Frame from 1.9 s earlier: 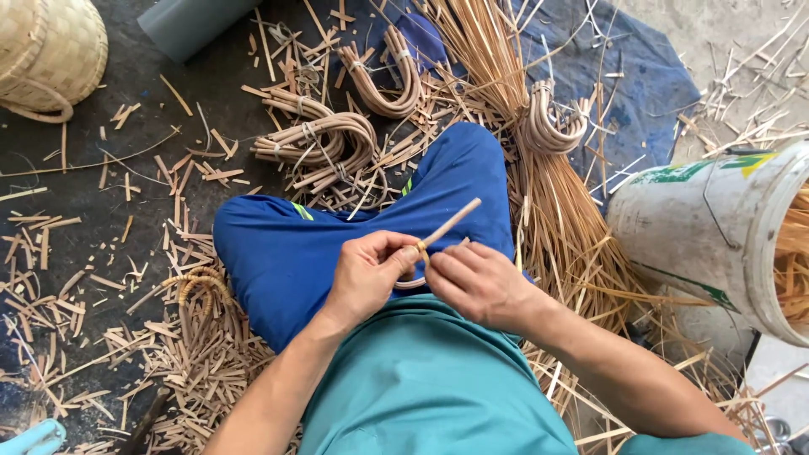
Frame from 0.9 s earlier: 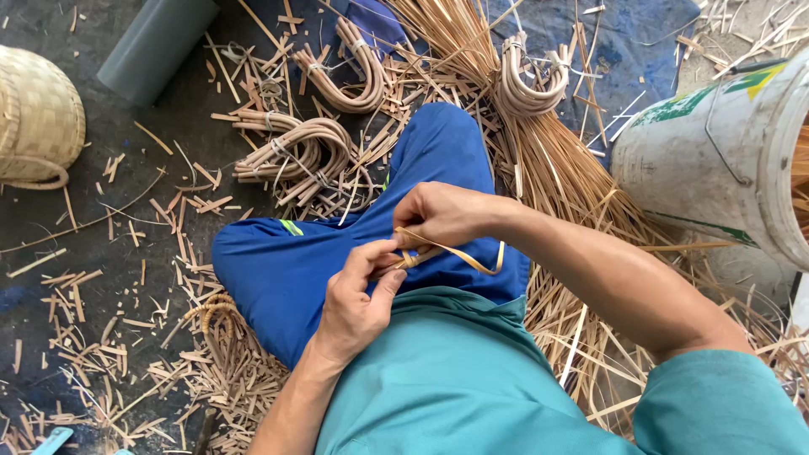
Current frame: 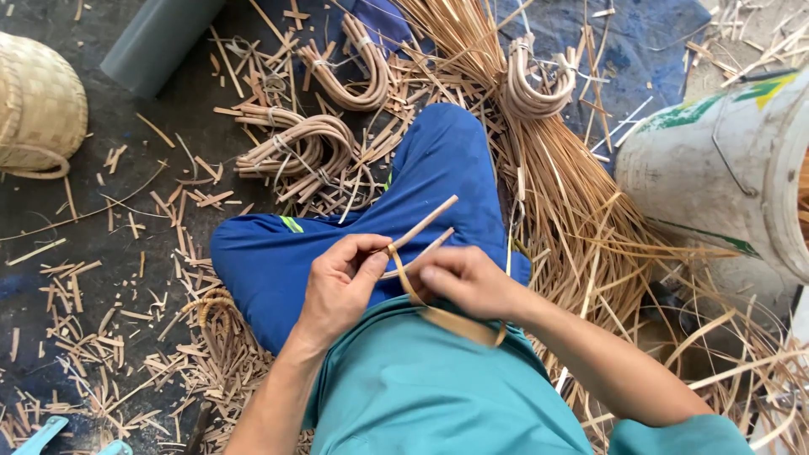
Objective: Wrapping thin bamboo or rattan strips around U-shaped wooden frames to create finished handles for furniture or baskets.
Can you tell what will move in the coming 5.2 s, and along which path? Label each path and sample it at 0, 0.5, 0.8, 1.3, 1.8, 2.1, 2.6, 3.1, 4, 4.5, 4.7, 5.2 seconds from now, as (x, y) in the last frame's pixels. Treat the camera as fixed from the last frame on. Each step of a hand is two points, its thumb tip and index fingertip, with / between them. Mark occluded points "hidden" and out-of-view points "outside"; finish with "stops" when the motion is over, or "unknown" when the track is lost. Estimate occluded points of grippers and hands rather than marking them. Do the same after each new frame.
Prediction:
U-shaped rattan handle frame: (393, 248) (416, 270) (421, 294) (418, 278) (423, 333) (422, 313) (422, 334) (435, 338) (425, 346) (423, 346) (421, 348) (418, 339)
thin flat rattan strip: (442, 318) (428, 261) (443, 269) (456, 277) (462, 229) (506, 226) (510, 234) (498, 236) (491, 233) (482, 234) stops
left hand: (384, 257)/(390, 245) (401, 283)/(404, 270) (415, 307)/(421, 295) (407, 291)/(411, 278) (423, 339)/(420, 287) (430, 317)/(422, 287) (425, 317)/(423, 312) (429, 332)/(425, 328) (415, 349)/(410, 342) (406, 342)/(409, 335) (405, 354)/(408, 345) (404, 341)/(405, 335)
right hand: (422, 283)/(409, 276) (442, 233)/(434, 243) (460, 246)/(450, 250) (466, 299)/(455, 263) (473, 250)/(473, 252) (444, 304)/(445, 293) (469, 314)/(454, 303) (459, 334)/(447, 320) (461, 351)/(433, 337) (456, 349)/(434, 339) (454, 352)/(433, 342) (448, 343)/(425, 326)

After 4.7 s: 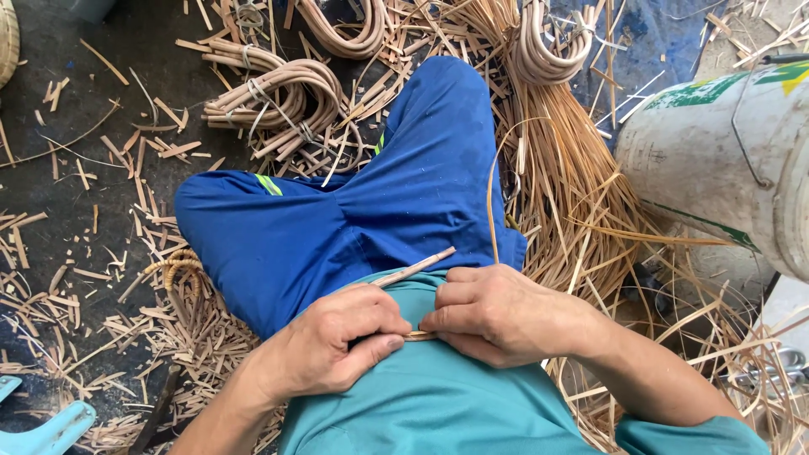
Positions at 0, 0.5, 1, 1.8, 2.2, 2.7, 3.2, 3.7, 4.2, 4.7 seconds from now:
U-shaped rattan handle frame: (413, 335) (410, 326) (419, 303) (419, 313) (417, 311) (417, 313) (385, 284) (359, 256) (404, 287) (395, 274)
thin flat rattan strip: (490, 215) (485, 213) (492, 207) (504, 212) (497, 208) (496, 208) (511, 210) (507, 211) (444, 278) (462, 247)
left hand: (396, 341)/(400, 333) (396, 328)/(396, 321) (408, 322)/(413, 306) (411, 326)/(410, 312) (404, 315)/(412, 302) (395, 314)/(410, 308) (407, 332)/(411, 308) (399, 334)/(411, 312) (395, 300)/(401, 287) (392, 289)/(390, 278)
right hand: (448, 340)/(426, 329) (442, 330)/(419, 313) (448, 313)/(424, 300) (439, 325)/(438, 307) (439, 321)/(438, 306) (438, 319)/(432, 304) (444, 321)/(437, 303) (449, 323)/(438, 304) (473, 284)/(460, 270) (484, 242)/(490, 236)

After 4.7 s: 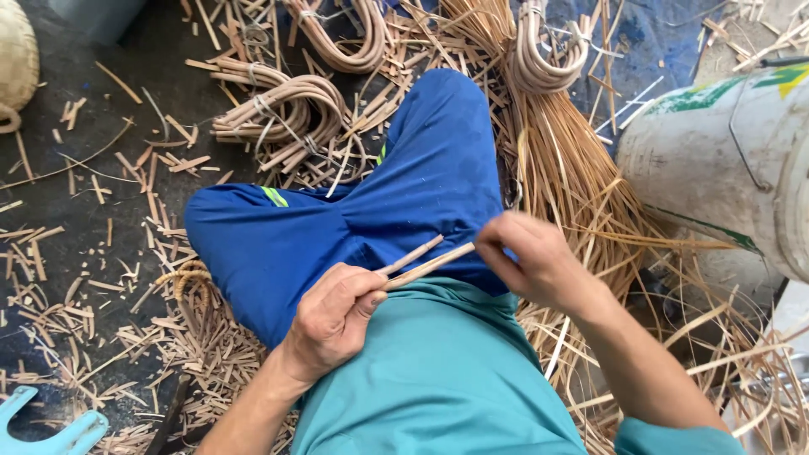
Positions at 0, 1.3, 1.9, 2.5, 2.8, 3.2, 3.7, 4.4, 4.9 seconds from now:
U-shaped rattan handle frame: (389, 282) (400, 260) (390, 251) (391, 254) (392, 242) (385, 247) (402, 252) (382, 239) (372, 228)
thin flat rattan strip: (455, 254) (498, 213) (477, 210) (468, 214) (466, 219) (489, 181) (405, 224) (429, 196) (413, 254)
left hand: (388, 296)/(384, 285) (394, 265)/(391, 256) (382, 257)/(382, 247) (390, 268)/(387, 261) (386, 247)/(383, 240) (399, 264)/(402, 257) (405, 259)/(393, 258) (376, 236)/(375, 229) (367, 227)/(370, 220)
right hand: (478, 249)/(483, 243) (425, 282)/(430, 281) (431, 282)/(413, 261) (417, 281)/(416, 271) (403, 285)/(398, 272) (419, 261)/(410, 252) (397, 224)/(397, 222) (452, 178)/(450, 180) (408, 252)/(395, 230)

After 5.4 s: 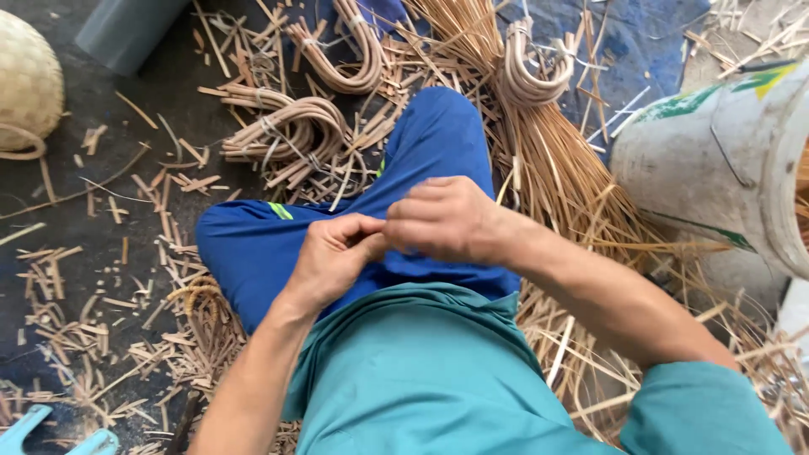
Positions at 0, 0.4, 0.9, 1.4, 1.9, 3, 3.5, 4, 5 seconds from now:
U-shaped rattan handle frame: (383, 234) (411, 241) (424, 242) (385, 230) (379, 267) (372, 276) (388, 283) (395, 287) (420, 273)
thin flat rattan strip: (506, 187) (454, 244) (479, 250) (433, 175) (424, 246) (458, 227) (466, 243) (457, 245) (453, 186)
left hand: (388, 238)/(396, 231) (405, 250)/(403, 239) (416, 247)/(420, 230) (370, 226)/(384, 229) (367, 269)/(378, 267) (359, 281)/(371, 278) (373, 289)/(382, 284) (381, 293)/(391, 292) (413, 284)/(412, 277)
right hand: (405, 245)/(395, 232) (405, 214)/(405, 210) (409, 218)/(415, 216) (455, 190)/(451, 163) (467, 243)/(462, 230) (406, 304)/(397, 288) (417, 316)/(391, 297) (406, 326)/(383, 306) (427, 279)/(429, 287)

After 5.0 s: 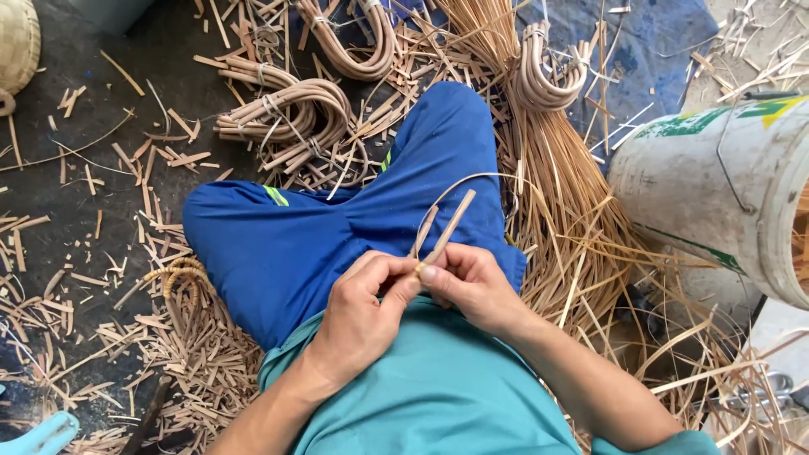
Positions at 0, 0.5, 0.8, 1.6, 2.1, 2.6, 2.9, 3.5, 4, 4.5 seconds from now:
U-shaped rattan handle frame: (421, 267) (416, 308) (414, 306) (373, 310) (363, 289) (379, 295) (377, 289) (387, 295) (397, 299) (399, 322)
thin flat rattan strip: (461, 181) (447, 197) (438, 193) (455, 179) (440, 199) (442, 191) (445, 190) (452, 193) (454, 196) (459, 205)
left hand: (416, 277)/(414, 270) (407, 312)/(429, 286) (396, 327)/(418, 299) (361, 312)/(354, 295) (353, 281)/(348, 275) (370, 297)/(365, 280) (369, 286)/(364, 273) (374, 292)/(374, 278) (393, 301)/(382, 284) (399, 325)/(392, 305)
right hand: (427, 273)/(428, 281) (421, 321)/(423, 322) (426, 328)/(427, 327) (378, 272)/(370, 272) (373, 289)/(371, 279) (393, 283)/(397, 282) (392, 284)/(392, 277) (402, 295)/(403, 287) (411, 304)/(422, 295) (420, 335)/(434, 328)

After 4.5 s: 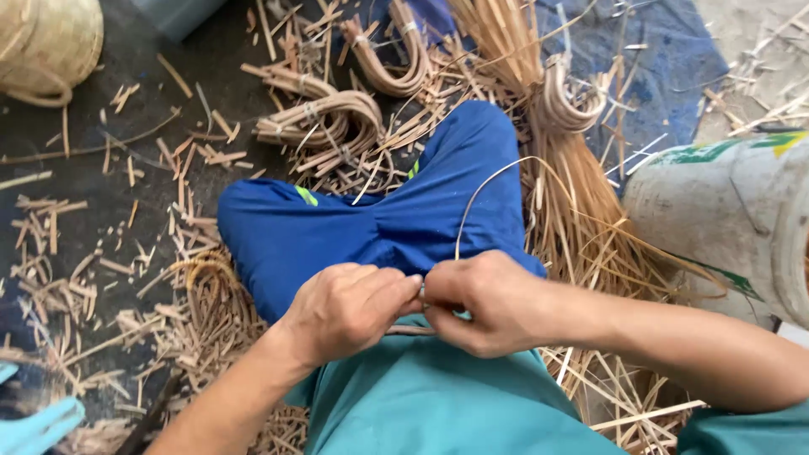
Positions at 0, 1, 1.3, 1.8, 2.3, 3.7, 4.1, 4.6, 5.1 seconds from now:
U-shaped rattan handle frame: (417, 303) (434, 324) (429, 331) (409, 236) (383, 258) (400, 271) (407, 277) (399, 277) (401, 271)
thin flat rattan strip: (475, 195) (472, 191) (471, 188) (485, 180) (480, 202) (416, 313) (418, 271) (390, 251) (417, 321)
left hand: (418, 305)/(412, 286) (421, 331)/(414, 304) (423, 330)/(404, 305) (423, 294)/(381, 233) (372, 264)/(377, 251) (389, 284)/(397, 271) (395, 288)/(401, 269) (388, 284)/(392, 279) (391, 276)/(400, 268)
right hand: (436, 318)/(449, 313) (431, 293)/(414, 293) (427, 317)/(427, 333) (411, 249)/(405, 261) (402, 279)/(388, 279) (432, 322)/(435, 299) (428, 265)/(423, 275) (399, 235)/(397, 221) (464, 351)/(449, 337)

